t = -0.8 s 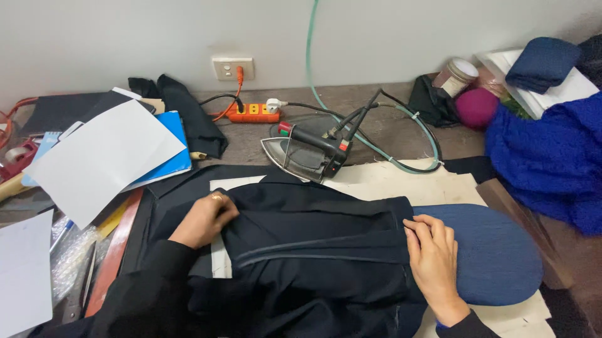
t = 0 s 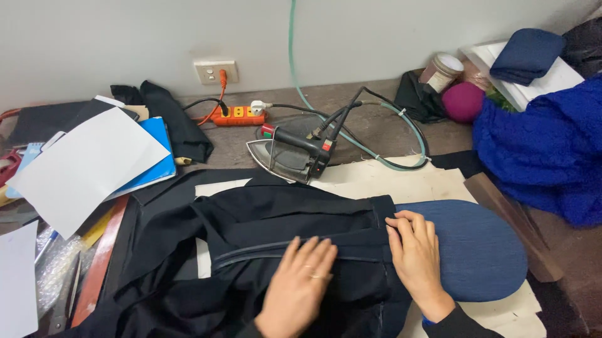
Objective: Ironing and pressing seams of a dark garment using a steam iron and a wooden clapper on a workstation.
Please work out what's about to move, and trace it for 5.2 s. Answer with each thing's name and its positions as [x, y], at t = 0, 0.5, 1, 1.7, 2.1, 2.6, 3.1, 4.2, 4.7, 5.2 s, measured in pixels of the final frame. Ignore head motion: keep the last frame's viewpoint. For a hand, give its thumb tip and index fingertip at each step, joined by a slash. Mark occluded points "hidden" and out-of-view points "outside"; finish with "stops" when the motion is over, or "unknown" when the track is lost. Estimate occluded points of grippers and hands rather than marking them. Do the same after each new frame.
left hand: [326, 273]/[333, 246] [381, 280]/[378, 244] [218, 256]/[220, 245] [212, 252]/[218, 259] [212, 276]/[214, 276] [205, 243]/[203, 246] [203, 251]/[200, 255] [364, 281]/[360, 245] [381, 279]/[379, 241] [381, 279]/[379, 241]
right hand: [389, 231]/[388, 223] [401, 216]/[393, 202] [364, 239]/[356, 208] [361, 240]/[354, 209] [361, 240]/[354, 209] [362, 240]/[355, 209] [360, 240]/[354, 209] [365, 238]/[360, 208] [376, 188]/[373, 198] [378, 197]/[373, 189]

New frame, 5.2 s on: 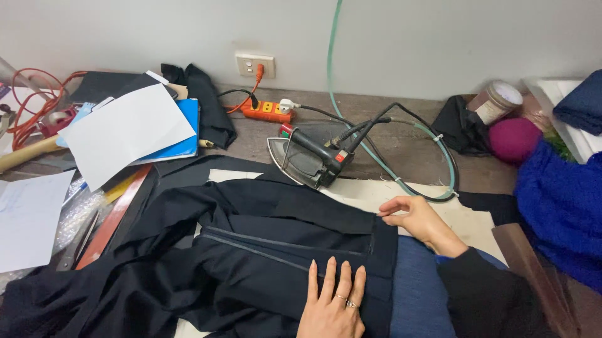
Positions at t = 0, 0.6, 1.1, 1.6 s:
left hand: [358, 310]/[364, 269] [349, 312]/[356, 272] [275, 236]/[277, 212] [293, 275]/[308, 251]
right hand: [383, 222]/[380, 212] [344, 270]/[346, 231] [336, 280]/[336, 239] [346, 276]/[338, 242]

